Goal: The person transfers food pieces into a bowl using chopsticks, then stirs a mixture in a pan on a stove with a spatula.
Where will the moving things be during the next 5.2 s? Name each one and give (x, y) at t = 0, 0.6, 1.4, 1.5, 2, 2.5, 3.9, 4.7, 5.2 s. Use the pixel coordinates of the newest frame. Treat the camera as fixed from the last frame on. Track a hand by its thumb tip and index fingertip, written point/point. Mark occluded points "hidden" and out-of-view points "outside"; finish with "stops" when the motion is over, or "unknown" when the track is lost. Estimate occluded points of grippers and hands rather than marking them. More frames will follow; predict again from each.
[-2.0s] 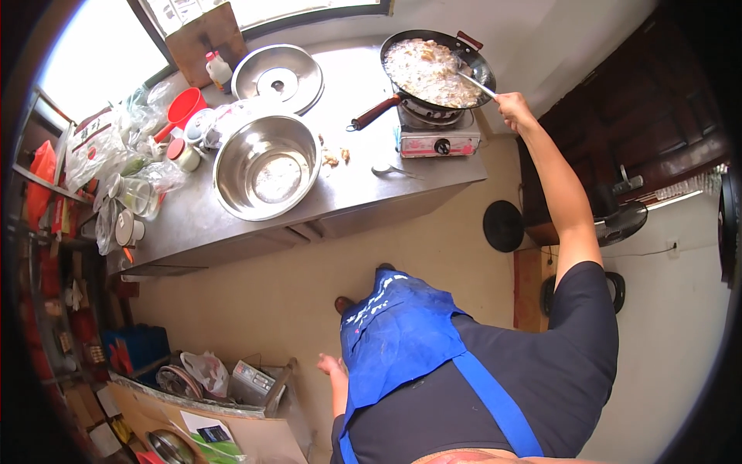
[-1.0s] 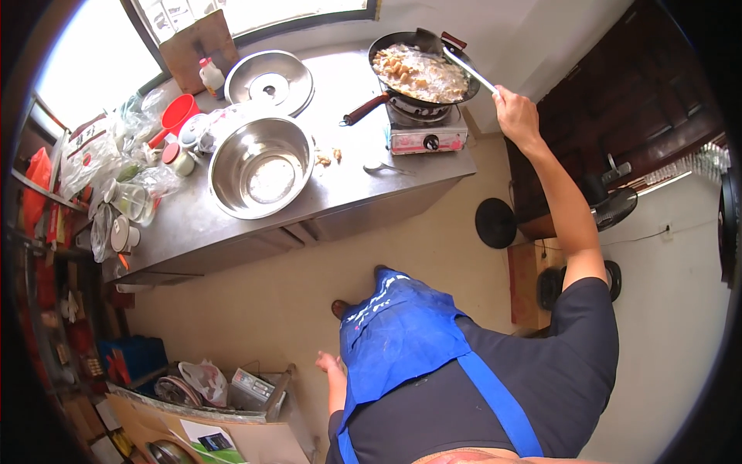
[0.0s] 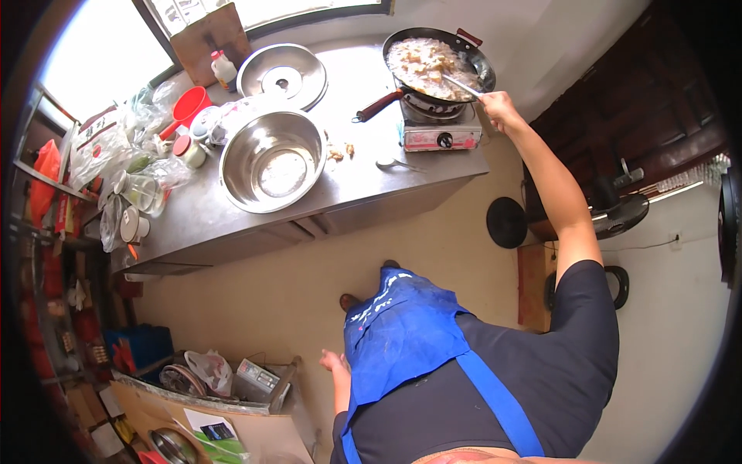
long-handled metal spatula: (460, 85) (448, 67) (437, 86) (439, 89) (448, 80) (482, 66) (454, 83) (492, 68) (501, 59)
right hand: (483, 96)/(481, 107) (478, 89)/(479, 93) (476, 113)/(478, 114) (475, 115)/(477, 113) (472, 101)/(477, 108) (511, 91)/(514, 93) (487, 92)/(478, 100) (535, 88)/(523, 95) (530, 85)/(534, 89)

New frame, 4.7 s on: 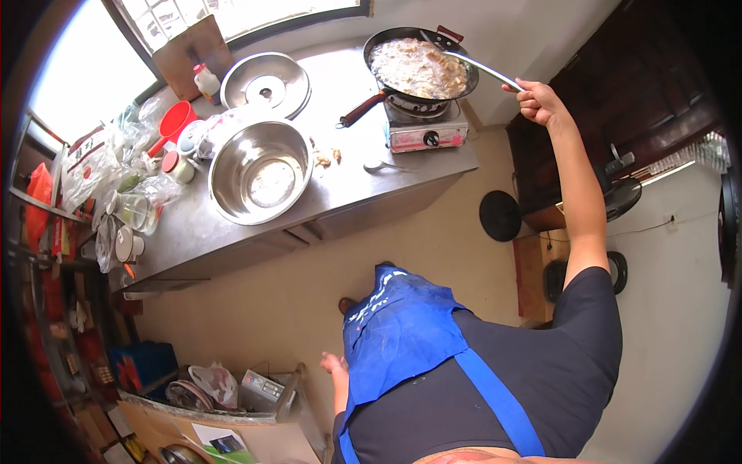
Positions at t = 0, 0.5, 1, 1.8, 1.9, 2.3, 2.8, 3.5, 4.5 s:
long-handled metal spatula: (473, 63) (482, 53) (471, 89) (442, 76) (441, 71) (466, 54) (461, 71) (439, 67) (430, 91)
right hand: (518, 80)/(506, 87) (512, 77)/(516, 81) (501, 96)/(508, 106) (475, 98)/(476, 101) (478, 98)/(479, 98) (500, 86)/(501, 80) (488, 84)/(492, 90) (469, 88)/(469, 86) (476, 121)/(475, 111)

